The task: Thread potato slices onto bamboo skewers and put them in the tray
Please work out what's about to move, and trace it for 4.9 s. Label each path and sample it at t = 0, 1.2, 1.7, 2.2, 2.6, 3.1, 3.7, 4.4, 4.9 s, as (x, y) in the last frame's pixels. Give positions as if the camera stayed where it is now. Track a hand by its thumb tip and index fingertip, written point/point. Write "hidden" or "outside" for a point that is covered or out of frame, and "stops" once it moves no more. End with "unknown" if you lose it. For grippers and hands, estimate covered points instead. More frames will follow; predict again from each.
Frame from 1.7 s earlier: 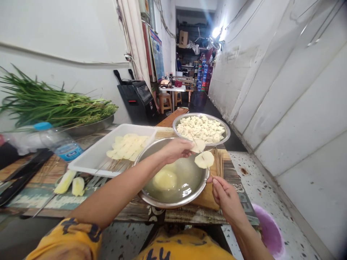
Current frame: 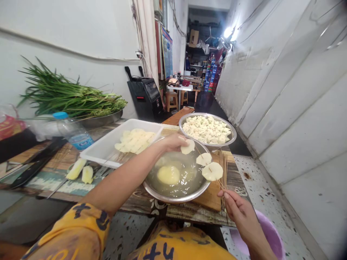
round potato slice: (188, 147) (191, 143) (193, 144) (193, 143) (194, 142) (197, 140) (197, 138) stops
left hand: (190, 147)/(189, 143) (194, 138)/(192, 138) (195, 140)/(195, 139) (195, 140)/(193, 137) (193, 139)/(191, 140) (192, 139)/(194, 140) (194, 137)/(194, 137) (195, 138)/(194, 142) (196, 137)/(194, 140)
right hand: (224, 194)/(218, 194) (224, 197)/(217, 195) (222, 195)/(216, 195) (221, 190)/(215, 190) (222, 193)/(216, 193) (223, 191)/(215, 192) (218, 193)/(211, 190) (222, 193)/(215, 190) (221, 191)/(216, 192)

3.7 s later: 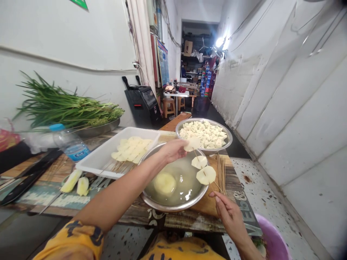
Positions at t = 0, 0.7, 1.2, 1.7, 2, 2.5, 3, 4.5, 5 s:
bamboo skewer: (207, 178) (209, 176) (208, 174) (209, 173) (207, 174) (206, 174) (206, 173) (205, 167) (205, 155)
round potato slice: (206, 176) (209, 175) (209, 173) (210, 172) (207, 173) (205, 173) (206, 172) (206, 167) (208, 155)
round potato slice: (200, 162) (202, 161) (202, 159) (202, 159) (200, 160) (200, 159) (199, 158) (200, 154) (202, 143)
round potato slice: (192, 144) (194, 145) (194, 142) (195, 143) (194, 144) (195, 145) (195, 146) (196, 145) (198, 134)
left hand: (190, 143)/(189, 143) (191, 144)/(190, 147) (192, 142)/(190, 146) (190, 143)/(189, 149) (189, 144)/(187, 151) (190, 145)/(184, 151) (190, 145)/(188, 152) (192, 144)/(191, 149) (206, 151)/(206, 156)
right hand: (216, 199)/(209, 196) (219, 198)/(213, 196) (218, 196)/(214, 197) (217, 197)/(213, 195) (216, 197)/(210, 196) (216, 194)/(210, 196) (215, 194)/(211, 192) (216, 187)/(212, 190) (213, 177)/(207, 179)

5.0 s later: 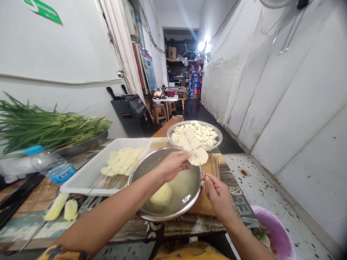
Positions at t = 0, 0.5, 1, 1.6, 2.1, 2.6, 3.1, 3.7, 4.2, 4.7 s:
bamboo skewer: (196, 157) (196, 155) (196, 155) (194, 156) (195, 159) (193, 163) (192, 167) (194, 164) (138, 171) (113, 174)
round potato slice: (198, 157) (201, 158) (200, 157) (198, 157) (197, 161) (196, 163) (195, 167) (197, 164) (137, 157) hidden
round potato slice: (191, 145) (192, 145) (193, 143) (193, 148) (191, 150) (187, 152) (187, 154) (188, 153) (134, 148) hidden
round potato slice: (187, 137) (188, 135) (189, 131) (185, 136) (185, 138) (180, 139) (183, 141) (182, 144) (131, 139) hidden
left hand: (195, 153)/(197, 157) (201, 157)/(204, 158) (189, 145)/(195, 148) (191, 148)/(196, 148) (190, 146)/(196, 146) (179, 138)/(184, 136) (182, 137)/(185, 135) (181, 141)/(187, 139) (135, 140)/(135, 139) (119, 149)/(117, 143)
right hand: (206, 177)/(200, 180) (206, 175)/(203, 180) (206, 175)/(201, 179) (206, 175)/(203, 180) (205, 179)/(201, 185) (205, 181)/(200, 188) (204, 185)/(204, 190) (205, 181)/(200, 187) (203, 192)/(198, 192) unknown

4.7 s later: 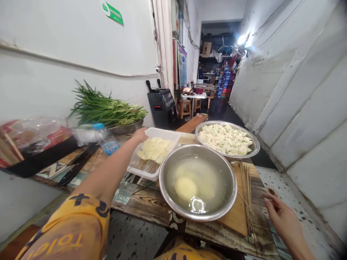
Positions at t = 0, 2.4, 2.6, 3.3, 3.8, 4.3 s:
bamboo skewer: hidden (267, 170) (264, 166) (211, 200) (210, 201) (223, 197)
left hand: (153, 138)/(152, 131) (179, 196)/(187, 189) (184, 196)/(187, 193) (198, 165)/(197, 164) (192, 164)/(191, 160) (183, 185)/(186, 188)

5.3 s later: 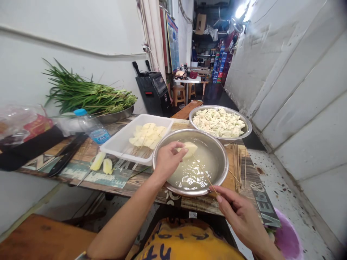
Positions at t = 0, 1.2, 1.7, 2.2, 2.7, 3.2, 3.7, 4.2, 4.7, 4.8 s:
bamboo skewer: (207, 178) (202, 177) (202, 172) (205, 174) (205, 171) (203, 170) (205, 171) (204, 172) (202, 174) (204, 172)
left hand: (188, 149)/(186, 148) (185, 147)/(182, 147) (186, 148)/(182, 148) (188, 149)/(185, 149) (190, 149)/(189, 148) (189, 147)/(189, 150) (184, 144)/(185, 144) (185, 147)/(187, 149) stops
right hand: (217, 197)/(209, 188) (216, 196)/(207, 189) (216, 195)/(208, 187) (218, 189)/(206, 186) (216, 193)/(207, 184) (218, 195)/(209, 186) (224, 201)/(215, 190) (220, 198)/(211, 189) (216, 194)/(207, 192) (218, 191)/(209, 194)

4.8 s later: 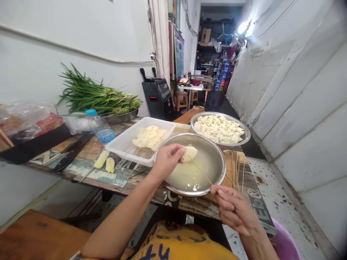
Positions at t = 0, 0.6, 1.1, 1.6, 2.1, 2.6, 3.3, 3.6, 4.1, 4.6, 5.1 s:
bamboo skewer: (203, 173) (206, 177) (204, 179) (204, 178) (206, 179) (208, 180) (221, 164) (225, 167) (222, 166) (221, 167) (215, 180)
round potato slice: (189, 154) (195, 156) (196, 159) (196, 161) (197, 162) (197, 159) (222, 161) (225, 164) (222, 165) (221, 166) (215, 176)
left hand: (186, 149)/(187, 153) (193, 152)/(191, 157) (191, 153)/(191, 157) (194, 155)/(191, 159) (196, 161)/(192, 163) (194, 157)/(192, 159) (203, 170)/(205, 163) (192, 192)/(204, 182) (181, 189)/(191, 184) (195, 162)/(196, 154) (190, 157)/(187, 153)
right hand: (214, 192)/(206, 195) (217, 195)/(207, 198) (217, 205)/(210, 194) (219, 206)/(212, 197) (217, 199)/(212, 204) (221, 203)/(215, 201) (231, 185)/(223, 181) (234, 188)/(227, 185) (231, 189)/(224, 185) (231, 189)/(224, 187) (227, 197)/(221, 197)

